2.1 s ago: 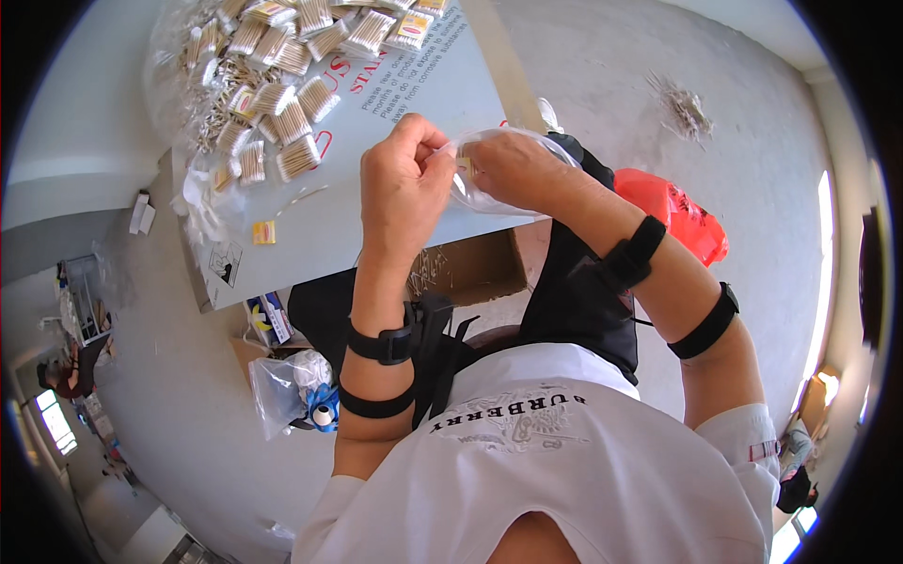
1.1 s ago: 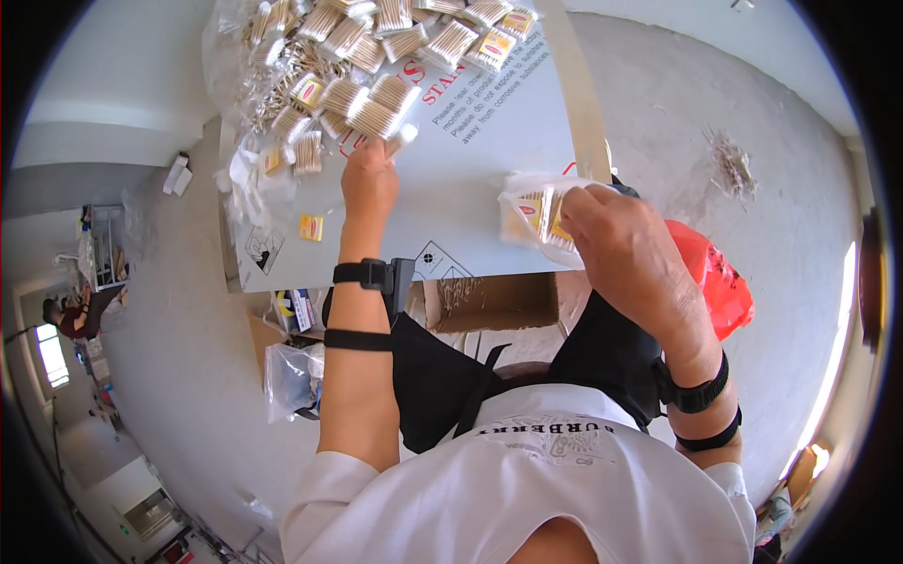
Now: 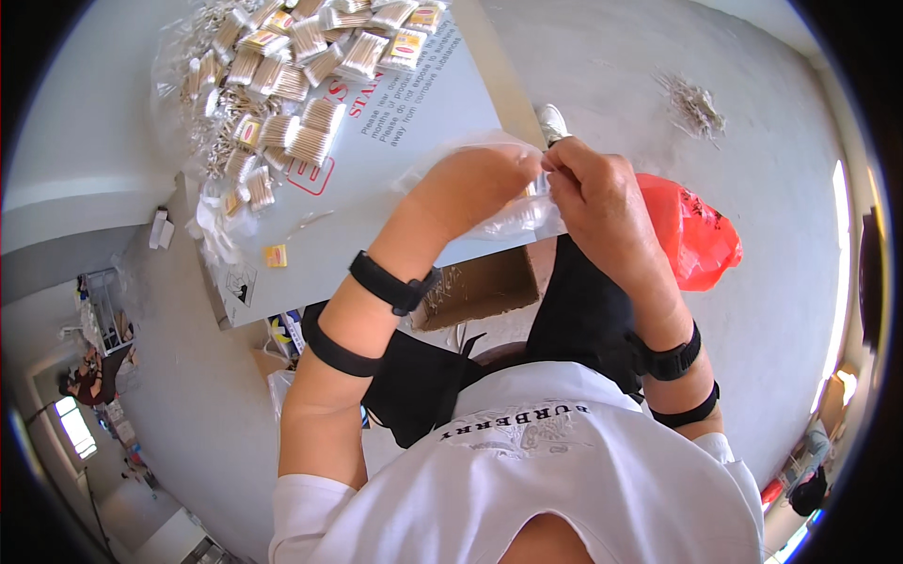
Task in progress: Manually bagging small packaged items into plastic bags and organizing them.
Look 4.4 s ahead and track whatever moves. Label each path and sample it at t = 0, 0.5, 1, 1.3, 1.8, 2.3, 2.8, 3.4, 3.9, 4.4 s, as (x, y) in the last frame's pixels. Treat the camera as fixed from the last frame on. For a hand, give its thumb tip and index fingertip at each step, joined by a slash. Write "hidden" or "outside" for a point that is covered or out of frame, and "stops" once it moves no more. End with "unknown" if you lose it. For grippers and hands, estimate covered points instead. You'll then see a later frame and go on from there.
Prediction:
clear plastic zip bag: (487, 190) (482, 192) (482, 188) (458, 213) (473, 197) (502, 197) (488, 175) (485, 182) (485, 202) (480, 196)
pack of cotton swabs: (308, 145) (314, 144) (311, 123) (407, 153) (467, 192) (474, 176) (485, 185) hidden hidden hidden
left hand: (517, 180)/(525, 176) (311, 152)/(313, 133) (319, 129)/(305, 116) (402, 178)/(380, 126) (447, 169)/(433, 174) (452, 178)/(443, 176) (479, 261)/(499, 227) (469, 256)/(482, 224) (445, 216)/(436, 209) (425, 204)/(407, 188)
right hand: (560, 171)/(556, 169) (567, 176)/(567, 171) (572, 168)/(578, 157) (456, 179)/(453, 125) (518, 201)/(514, 202) (470, 178)/(486, 171) (530, 196)/(517, 196) (548, 245)/(531, 223) (531, 200)/(533, 191) (535, 184)/(522, 124)

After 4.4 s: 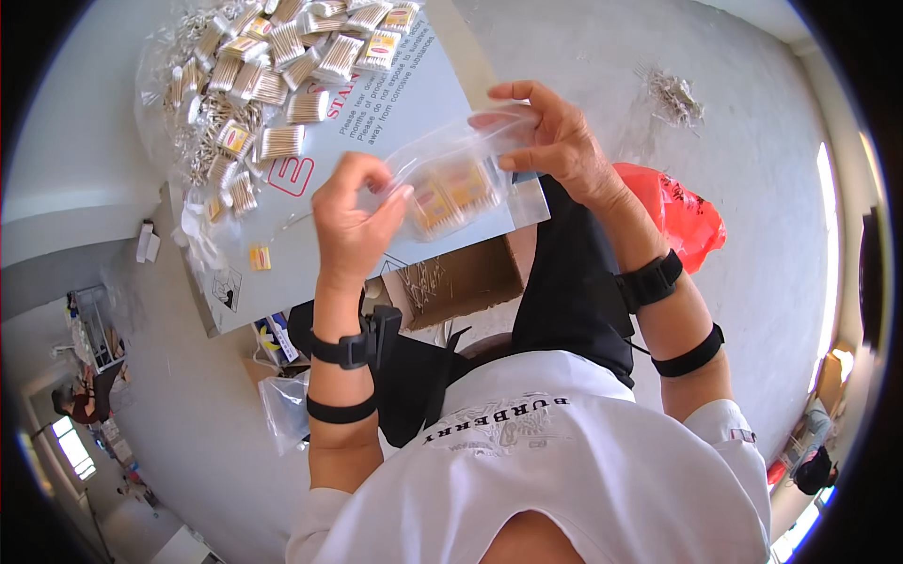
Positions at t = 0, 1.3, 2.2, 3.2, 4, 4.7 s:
clear plastic zip bag: (451, 180) (437, 171) (423, 176) (437, 162) (455, 174) (451, 171)
left hand: (398, 193)/(380, 177) (432, 168)/(419, 145) (387, 174)/(378, 171) (412, 163)/(399, 155) (419, 162)/(408, 164) (419, 162)/(407, 162)
right hand: (506, 165)/(490, 108) (436, 152)/(436, 151) (436, 195)/(447, 134) (451, 194)/(443, 142) (477, 154)/(473, 118) (456, 183)/(481, 112)

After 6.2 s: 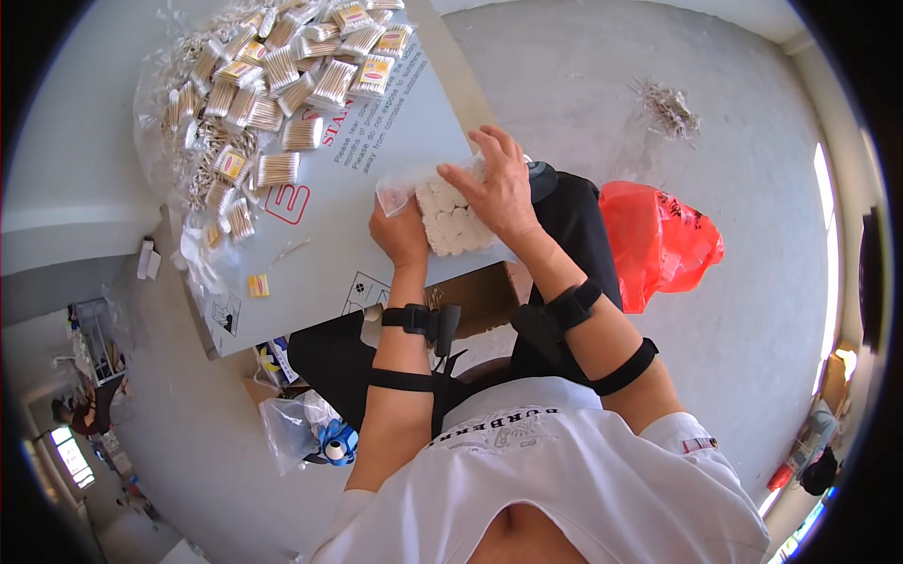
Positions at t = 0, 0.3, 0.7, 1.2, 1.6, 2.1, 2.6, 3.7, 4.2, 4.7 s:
clear plastic zip bag: (446, 211) (434, 207) (436, 207) (435, 212) (430, 203) (445, 209) (455, 207) (404, 198) (432, 204) (430, 207)
left hand: (408, 187)/(392, 180) (412, 188)/(396, 182) (417, 186)/(408, 179) (406, 192)/(393, 181) (405, 192)/(395, 184) (417, 195)/(395, 188) (417, 195)/(394, 184) (363, 194)/(350, 186) (393, 197)/(368, 197) (401, 194)/(372, 194)
right hand: (450, 164)/(472, 145) (423, 206)/(450, 147) (429, 198)/(451, 152) (431, 181)/(452, 171) (435, 217)/(445, 162) (461, 199)/(476, 149) (506, 177)/(510, 155) (469, 224)/(486, 213) (441, 220)/(468, 181) (438, 195)/(471, 152)

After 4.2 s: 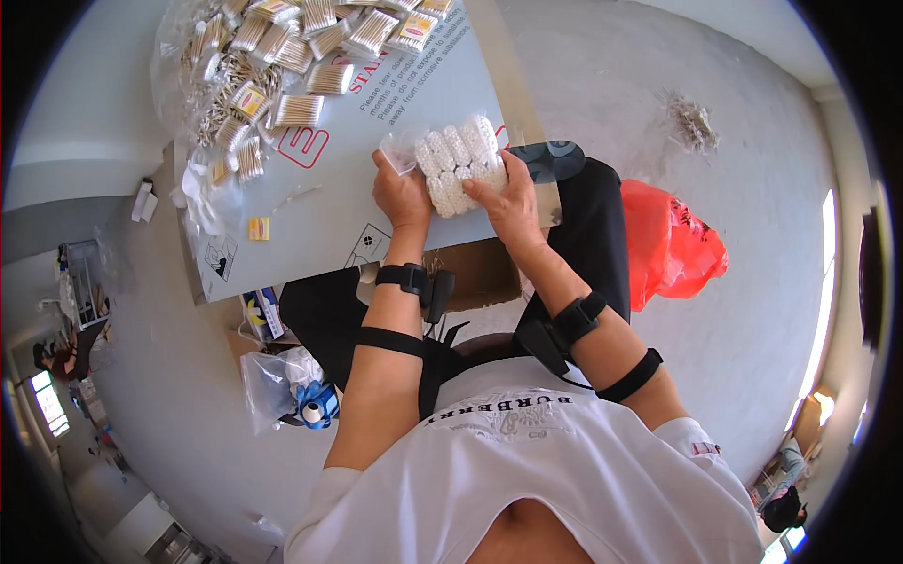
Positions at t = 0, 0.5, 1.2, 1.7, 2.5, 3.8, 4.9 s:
clear plastic zip bag: (456, 166) (455, 168) (464, 162) (456, 158) (461, 157) (501, 163) (472, 175)
left hand: (417, 154)/(392, 150) (425, 152)/(395, 148) (461, 146)/(457, 126) (403, 143)/(393, 133) (384, 182)/(391, 154) (452, 172)/(447, 178) (505, 177)/(511, 180)
right hand: (464, 183)/(495, 150) (469, 155)/(506, 121) (531, 162)/(518, 153) (517, 112)/(521, 117) (535, 145)/(538, 124) (539, 160)/(548, 159) (536, 141)/(511, 124)

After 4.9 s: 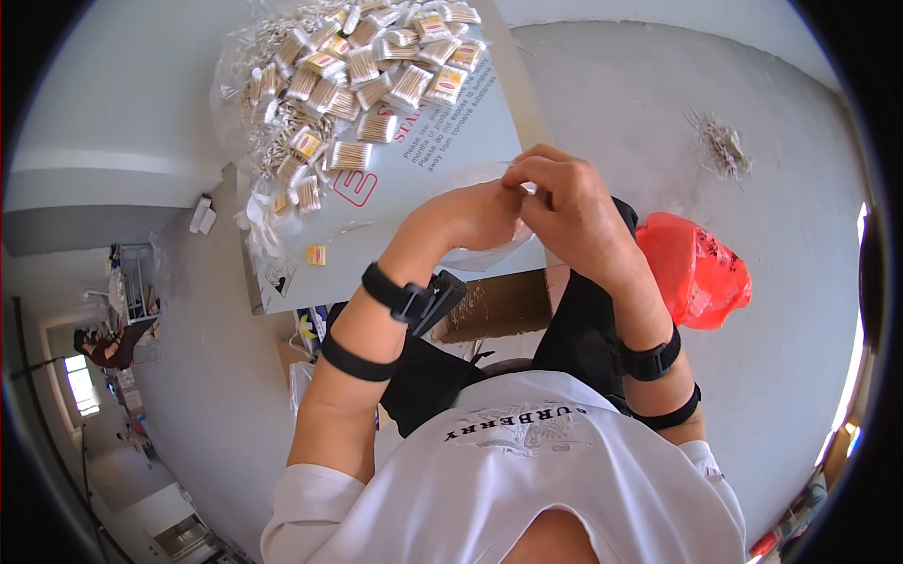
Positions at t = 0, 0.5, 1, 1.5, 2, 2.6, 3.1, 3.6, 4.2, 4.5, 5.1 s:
clear plastic zip bag: (487, 226) (472, 215) (478, 213) (498, 215) (511, 211) (515, 199) (513, 195) (523, 205) (516, 206) (522, 206) (524, 208)
pack of cotton swabs: (350, 157) (355, 159) (360, 134) (484, 213) (501, 207) (519, 202) (519, 202) hidden hidden hidden hidden
pack of cotton swabs: (377, 127) (377, 127) (377, 127) (377, 127) (377, 127) (383, 128) (426, 128) (518, 197) hidden hidden hidden
left hand: (517, 225)/(524, 227) (349, 172)/(350, 153) (359, 147)/(350, 131) (459, 223)/(476, 204) (511, 203)/(516, 201) (378, 145)/(384, 121) (416, 159)/(420, 132) (491, 204)/(514, 187) (461, 183)/(450, 187) (468, 182)/(459, 186) (467, 188)/(460, 188)
right hand: (534, 199)/(514, 185) (554, 184)/(546, 188) (547, 181)/(551, 191) (555, 202)/(537, 177) (542, 208)/(526, 176) (581, 208)/(564, 172) (578, 202)/(563, 170) (575, 195)/(555, 163) (515, 216)/(516, 201) (510, 229)/(514, 201) (494, 207)/(500, 197)

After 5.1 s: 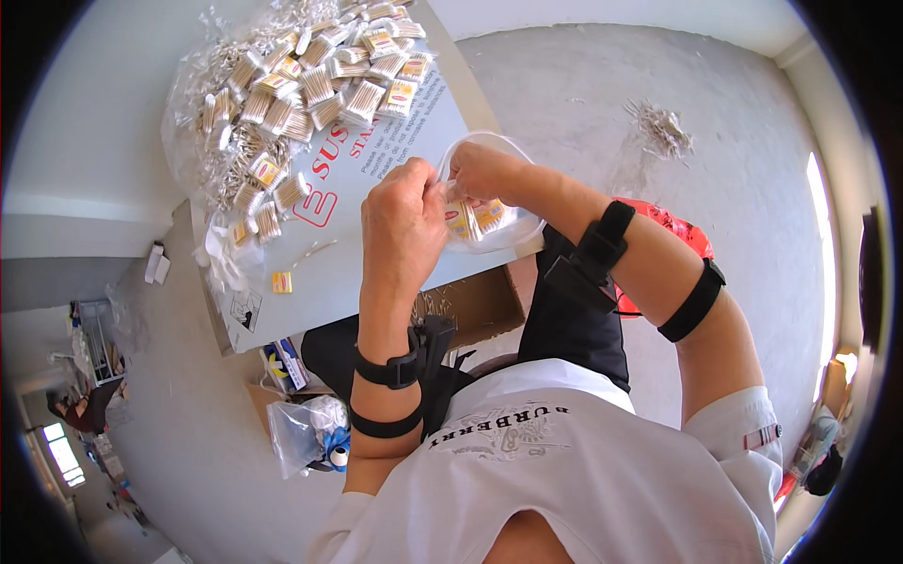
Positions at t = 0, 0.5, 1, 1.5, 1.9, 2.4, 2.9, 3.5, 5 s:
pack of cotton swabs: (291, 190) (291, 190) (291, 190) (291, 190) (291, 190) (291, 190) (291, 190) (305, 177) (502, 199)
left hand: (437, 184)/(429, 184) (435, 186)/(431, 182) (439, 240)/(429, 170) (469, 229)/(449, 167) (468, 238)/(443, 170) (486, 246)/(433, 162) (360, 212)/(344, 176) (309, 191)/(304, 179) (278, 222)/(270, 227)
right hand: (458, 206)/(462, 197) (467, 189)/(463, 180) (485, 215)/(458, 174) (509, 209)/(484, 179) (499, 211)/(498, 200) (483, 212)/(477, 208) (511, 212)/(499, 208) (532, 188)/(530, 169) (571, 183)/(570, 187)

